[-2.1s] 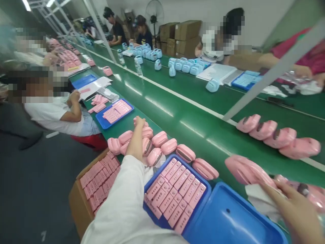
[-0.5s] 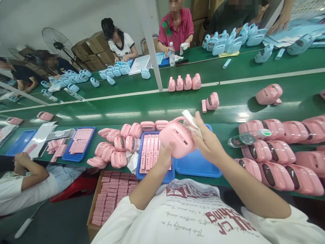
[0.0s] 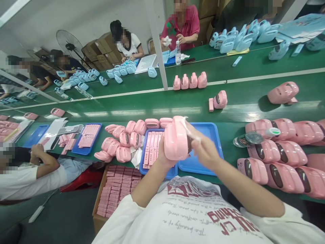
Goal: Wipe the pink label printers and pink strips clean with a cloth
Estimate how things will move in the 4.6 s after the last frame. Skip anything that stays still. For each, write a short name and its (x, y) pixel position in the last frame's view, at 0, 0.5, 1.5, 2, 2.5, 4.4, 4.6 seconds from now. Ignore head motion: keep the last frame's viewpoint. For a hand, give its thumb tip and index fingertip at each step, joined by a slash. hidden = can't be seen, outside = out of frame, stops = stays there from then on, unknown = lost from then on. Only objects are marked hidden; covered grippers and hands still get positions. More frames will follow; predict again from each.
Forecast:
pink label printer with handle: (177, 138) (170, 135) (187, 140) (186, 135) (172, 143) stops
white cloth: (192, 133) (179, 148) (193, 121) (184, 140) (295, 144) (321, 117) (257, 136)
clear plastic bottle: (255, 138) (255, 138) (255, 138) (255, 138) (255, 138) (265, 135) (245, 142)
left hand: (162, 134)/(182, 133) (171, 139)/(180, 138) (190, 156)/(176, 132) (191, 150)/(181, 136) (175, 150)/(168, 142) (172, 152)/(167, 146) (173, 153)/(164, 142)
right hand: (192, 141)/(176, 130) (180, 169)/(168, 162) (194, 125)/(189, 125) (184, 157)/(173, 149) (309, 139)/(298, 135) (302, 125)/(301, 123) (263, 131)/(262, 131)

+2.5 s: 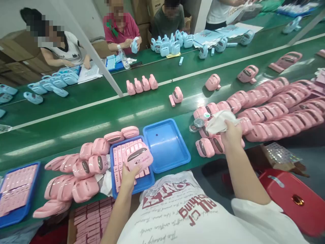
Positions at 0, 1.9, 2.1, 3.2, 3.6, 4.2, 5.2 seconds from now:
pink label printer with handle: (138, 155) (135, 161) (132, 159) (131, 159) (132, 159) (134, 159) (138, 161)
white cloth: (219, 122) (225, 101) (200, 123) (129, 150) (132, 148) (127, 155) (155, 136)
clear plastic bottle: (200, 123) (204, 121) (195, 130) stops
left hand: (142, 162)/(135, 156) (137, 168)/(133, 161) (137, 170)/(128, 159) (145, 167)/(128, 156) (145, 168)/(127, 155) (144, 166)/(134, 153) (140, 173)/(137, 155)
right hand: (224, 117)/(219, 116) (219, 108)/(218, 107) (202, 118)/(201, 118) (139, 175)/(125, 160) (147, 165)/(135, 153) (142, 178)/(125, 165) (161, 130)/(148, 133)

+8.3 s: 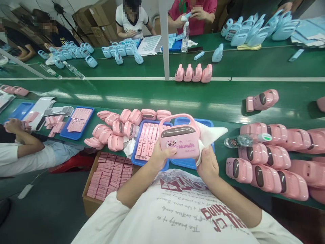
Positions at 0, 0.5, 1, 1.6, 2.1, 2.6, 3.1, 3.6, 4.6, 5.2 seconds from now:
pink label printer with handle: (180, 138) (181, 134) (181, 128) (186, 141) (175, 140) (181, 143) (198, 140) (199, 137) (201, 132) hidden
white cloth: (208, 137) (204, 134) (180, 142) (205, 131) (182, 129) (194, 132) (210, 143) (208, 137) (210, 144) (203, 123)
pink strip: hidden hidden hidden hidden hidden (162, 147) (162, 147) (161, 145) (184, 133) (204, 138)
left hand: (177, 149)/(176, 130) (165, 131)/(179, 132) unknown
right hand: (202, 148)/(192, 137) (205, 140)/(190, 139) (180, 152)/(177, 146) (205, 136)/(192, 131) (185, 146)/(178, 136) (192, 138)/(194, 139) (203, 141)/(209, 144) (202, 137)/(206, 140) (212, 141)/(211, 140) (205, 135)/(196, 135)

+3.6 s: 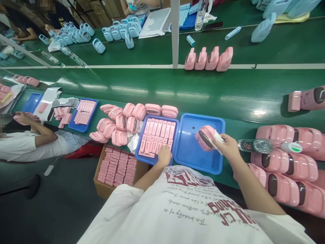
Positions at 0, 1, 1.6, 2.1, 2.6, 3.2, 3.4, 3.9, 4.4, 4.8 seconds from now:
pink label printer with handle: (207, 138) (210, 134) hidden hidden hidden hidden hidden hidden (207, 133) (210, 113)
white cloth: (218, 139) (220, 149) (216, 131) (237, 138) (238, 127) (227, 140) (229, 140) (227, 140) (213, 138) (219, 117)
pink strip: (165, 144) (190, 150) (207, 158) (203, 142) (200, 144) (197, 144) (196, 141) (190, 135) (187, 129) (191, 103)
left hand: (169, 152)/(168, 147) (191, 153)/(187, 143) (205, 148)/(206, 149) (199, 140)/(207, 136) (171, 129)/(205, 138) (193, 140)/(202, 145) (195, 138)/(204, 142) (189, 128)/(208, 136) (192, 129)/(193, 130) (194, 102)/(192, 104)
right hand: (212, 139)/(216, 142) (223, 146)/(221, 143) (219, 147)/(206, 143) (249, 145)/(228, 130) (246, 141)/(218, 124) (234, 139)/(226, 131) (238, 142)/(227, 137) (233, 141)/(229, 136) (210, 138)/(213, 134) (214, 114)/(215, 114)

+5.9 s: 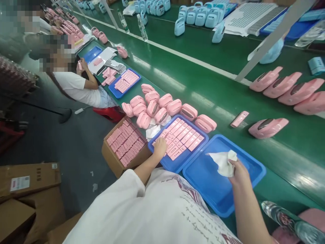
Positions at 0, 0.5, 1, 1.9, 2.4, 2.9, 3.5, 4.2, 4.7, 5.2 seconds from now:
white cloth: (223, 163) (213, 170) (223, 180) outside outside outside (260, 233) (266, 230) (296, 215) (261, 200)
pink strip: (158, 142) (186, 166) (196, 190) hidden hidden hidden outside (264, 239) outside (245, 216)
left hand: (167, 147)/(166, 142) (185, 164)/(191, 155) (187, 159)/(200, 174) unknown
right hand: (227, 159)/(228, 156) (218, 170)/(218, 164) (230, 180)/(230, 175) outside outside outside (277, 243)/(280, 236) outside/(281, 230) (285, 237)/(265, 224) (305, 219)/(267, 191)

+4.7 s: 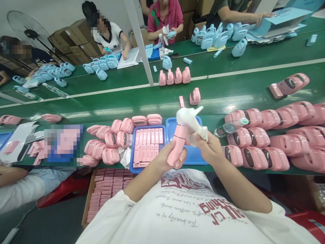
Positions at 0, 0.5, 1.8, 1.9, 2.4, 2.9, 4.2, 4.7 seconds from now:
white cloth: (192, 123) (191, 132) (177, 148) (182, 151) (190, 156) hidden (167, 148) (191, 124)
pink strip: (178, 144) (175, 141) (171, 132) (171, 131) (172, 130) (172, 130) hidden hidden
pink strip: hidden hidden hidden hidden (137, 158) (139, 152) (173, 133) (170, 134)
left hand: (175, 140)/(190, 146) (169, 131)/(188, 138) unknown
right hand: (194, 135)/(195, 139) (200, 123)/(192, 126) (183, 158)/(177, 155) (187, 156)/(186, 161) (194, 154)/(200, 163) unknown

